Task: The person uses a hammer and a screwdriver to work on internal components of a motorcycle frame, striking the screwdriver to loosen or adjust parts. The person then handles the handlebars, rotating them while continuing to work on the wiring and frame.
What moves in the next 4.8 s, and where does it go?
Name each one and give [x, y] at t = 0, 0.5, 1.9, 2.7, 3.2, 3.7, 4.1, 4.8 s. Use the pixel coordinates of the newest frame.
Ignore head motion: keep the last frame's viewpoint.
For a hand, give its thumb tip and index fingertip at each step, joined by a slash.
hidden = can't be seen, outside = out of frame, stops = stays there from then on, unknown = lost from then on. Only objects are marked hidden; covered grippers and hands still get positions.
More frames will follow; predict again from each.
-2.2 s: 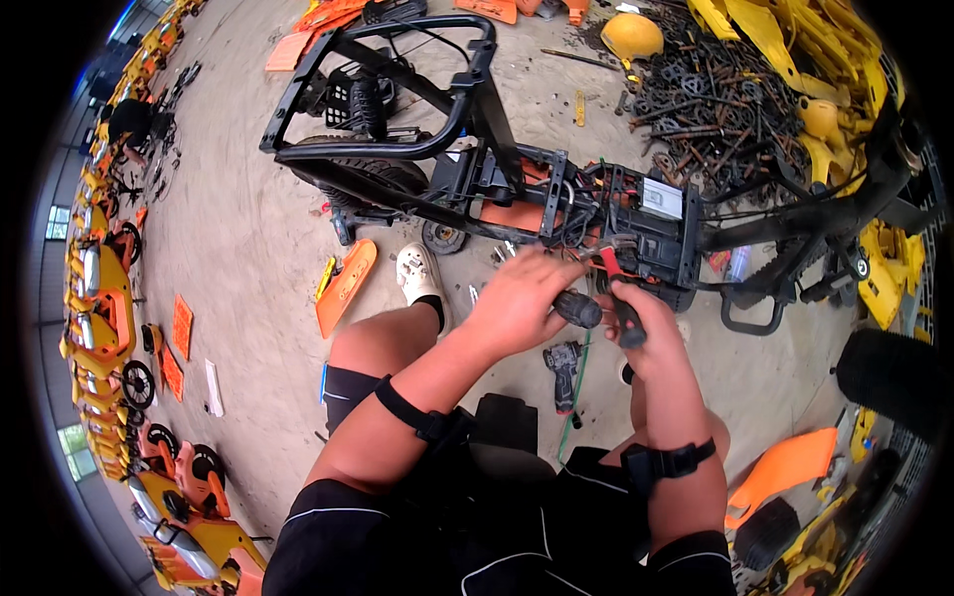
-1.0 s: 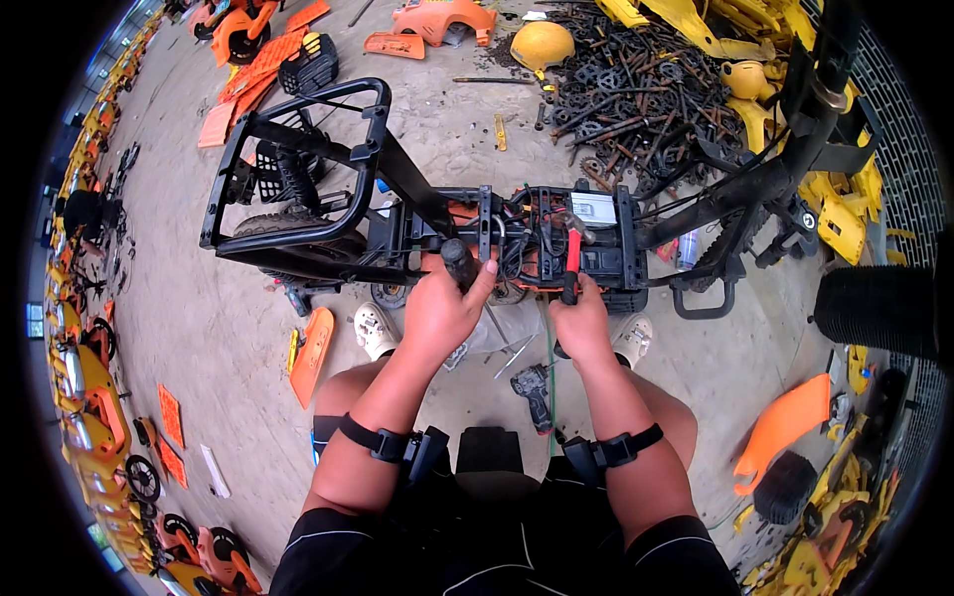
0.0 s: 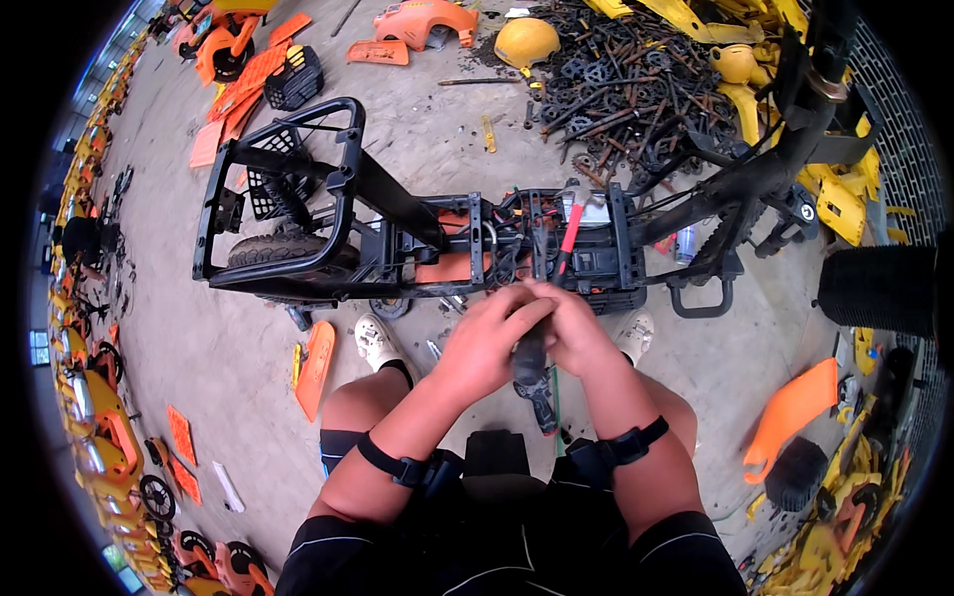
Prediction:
long black-handled screwdriver: [531, 316] [524, 327] [573, 300] [571, 341] [530, 329] [528, 341] [504, 338] [494, 329]
left hand: [532, 340]/[550, 301] [366, 296]/[374, 276] [507, 270]/[492, 257] [319, 218]/[318, 227] [327, 230]/[322, 221] [343, 256]/[322, 227] [349, 257]/[331, 228] [354, 265]/[340, 230]
right hand: [536, 277]/[518, 288] [509, 315]/[503, 303] [569, 289]/[562, 261] [555, 351]/[551, 320] [545, 351]/[539, 339] [539, 363]/[534, 345] [503, 361]/[510, 344] [487, 335]/[496, 329]

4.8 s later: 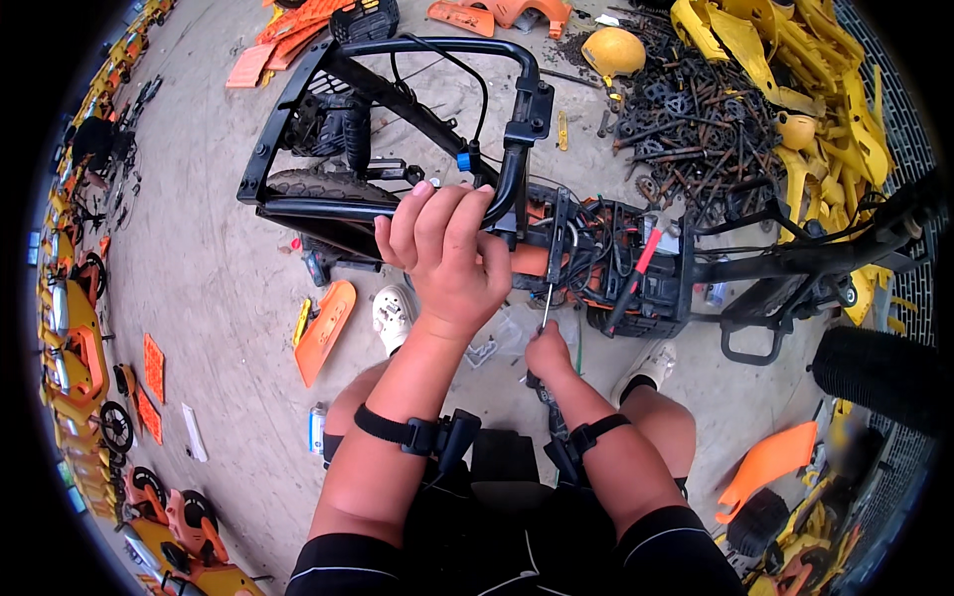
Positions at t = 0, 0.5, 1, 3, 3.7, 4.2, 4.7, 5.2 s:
long black-handled screwdriver: [541, 331] [541, 323] [541, 317] [542, 312] [543, 304] [546, 294] stops
left hand: [471, 237]/[485, 192] [473, 235]/[485, 189] [476, 235]/[489, 188] [465, 239]/[477, 187] [462, 238]/[476, 189] [476, 240]/[480, 184] [478, 258]/[491, 186] [475, 246]/[483, 184]
right hand: [534, 335]/[542, 331] [529, 332]/[530, 333] [528, 323]/[527, 328] [529, 321]/[528, 328] [531, 308]/[527, 323] [535, 288]/[532, 304] [536, 291]/[534, 303] [538, 300]/[530, 313]

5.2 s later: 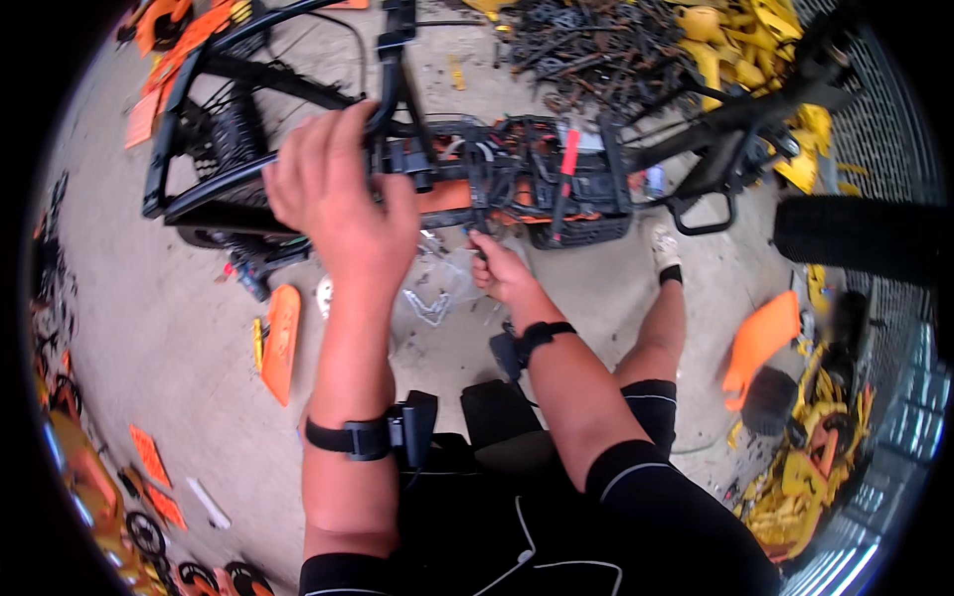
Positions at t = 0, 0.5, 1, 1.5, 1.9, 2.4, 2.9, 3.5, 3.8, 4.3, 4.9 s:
long black-handled screwdriver: [479, 223] [482, 219] [480, 222] [480, 234] [485, 312] [567, 331] [668, 317] [657, 283] [601, 266] [624, 214] [644, 195]
black motorcycle frame: [496, 174] [512, 180] [509, 176] [512, 171] [503, 173] [457, 203] [465, 202] [484, 194] [506, 181] [529, 167] [534, 167]
left hand: [379, 173]/[369, 105] [386, 168]/[374, 98] [384, 162]/[372, 97] [387, 152]/[377, 93] [365, 146]/[371, 99] [391, 133]/[391, 98] [395, 119]/[384, 104] [394, 122]/[386, 103] [398, 116]/[386, 94] [367, 135]/[369, 95] [368, 141]/[370, 98]
right hand: [474, 234]/[471, 250] [468, 236]/[477, 255] [466, 240]/[471, 256] [471, 265]/[487, 274] [476, 348]/[488, 352] [582, 360]/[597, 368] [675, 334]/[691, 354] [673, 306]/[690, 306] [622, 283]/[638, 277] [626, 198]/[634, 198] [654, 176]/[664, 176]

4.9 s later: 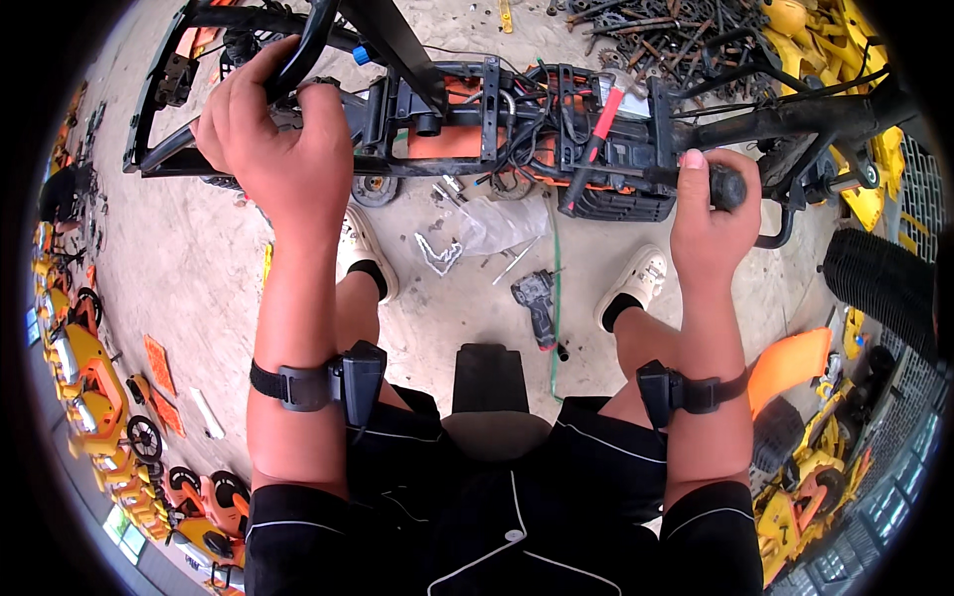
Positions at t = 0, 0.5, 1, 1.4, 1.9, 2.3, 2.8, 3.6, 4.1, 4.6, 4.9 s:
long black-handled screwdriver: [671, 177] [713, 210] [739, 213] [741, 201] [758, 210] [751, 210] [757, 201] [744, 185] [743, 211] stops
black motorcycle frame: [514, 119] [509, 133] [519, 139] [533, 128] [541, 133] [537, 141] [535, 124] [530, 113] [524, 157] [538, 169] [540, 169]
left hand: [306, 90]/[302, 45] [310, 95]/[301, 41] [303, 92]/[294, 39] [303, 82]/[291, 45] [301, 82]/[291, 44] [304, 88]/[293, 43] [299, 80]/[289, 42] [293, 68]/[282, 39] [282, 88]/[275, 45] [261, 101]/[265, 54] [257, 105]/[264, 49]
right hand: [687, 155]/[702, 158] [759, 217]/[768, 202] [774, 199]/[785, 193] [768, 186]/[769, 178] [800, 195]/[795, 186] [793, 192]/[788, 185] [800, 176]/[795, 173] [784, 156]/[779, 152] [780, 188]/[774, 182] [777, 201]/[774, 191] [771, 193]/[765, 183]

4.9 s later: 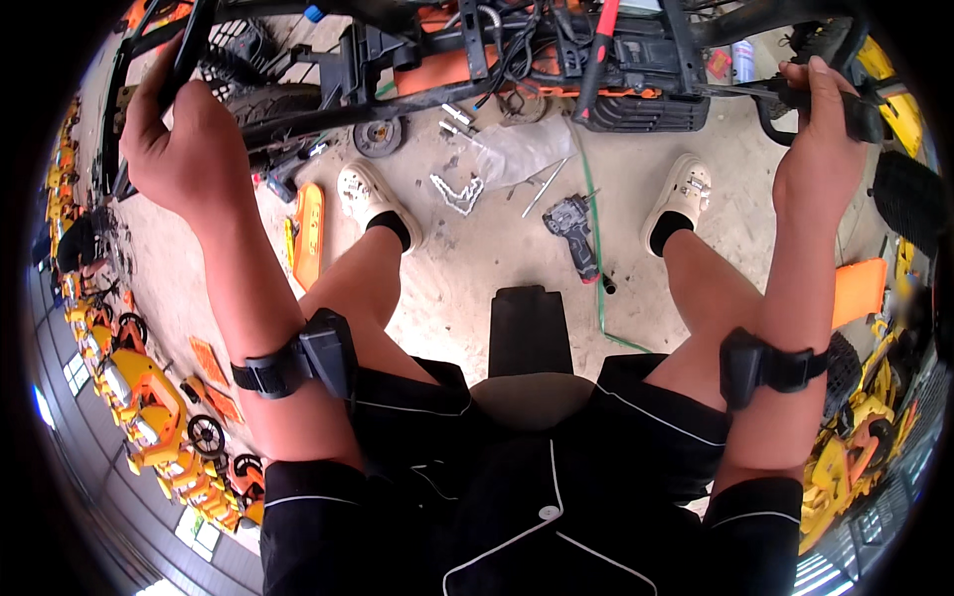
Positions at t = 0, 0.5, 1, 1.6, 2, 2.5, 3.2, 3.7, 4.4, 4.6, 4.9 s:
long black-handled screwdriver: [787, 97] [777, 92] [778, 92] [782, 87] [776, 87] [763, 72] [739, 57] [743, 62] [769, 84] [759, 67] [762, 63]
black motorcycle frame: [499, 37] [506, 43] [504, 48] [515, 32] [507, 39] [485, 9] outside outside [463, 10] [461, 1] outside
left hand: [183, 84]/[176, 36] [192, 91]/[183, 38] [183, 104]/[179, 43] [164, 110]/[174, 52] [165, 124]/[168, 60] [170, 109]/[176, 52] [199, 84]/[191, 47] [207, 78]/[193, 44] [201, 70]/[183, 45] [204, 62]/[182, 49] [200, 61]/[177, 48]
right hand: [820, 68]/[809, 58] [804, 65]/[794, 57] [808, 65]/[797, 55] [811, 60]/[799, 53] [792, 55]/[785, 49] [793, 54]/[803, 29] [742, 17]/outside [764, 10]/outside [801, 37]/[797, 26] [788, 22]/[786, 12] [789, 16]/[785, 7]

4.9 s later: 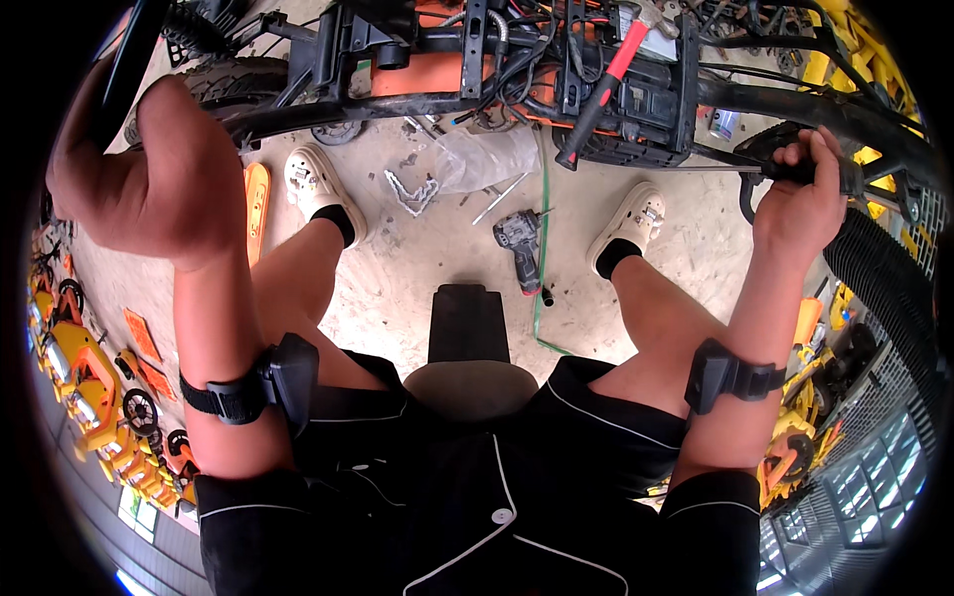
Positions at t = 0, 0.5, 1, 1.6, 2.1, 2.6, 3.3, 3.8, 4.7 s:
long black-handled screwdriver: [766, 168] [777, 197] [754, 223] [778, 201] [742, 181] [700, 146] [607, 145] [592, 165] [576, 145]
black motorcycle frame: [499, 54] [490, 84] [489, 121] [520, 64] [520, 38] [542, 11] [558, 80] [550, 60] [557, 79]
right hand: [816, 139]/[815, 126] [827, 166]/[827, 151] [810, 182]/[811, 173] [834, 154]/[830, 148] [785, 137]/[782, 136] [686, 133]/[690, 131] [610, 167]/[616, 149] [590, 202]/[590, 148] [591, 175]/[602, 150]

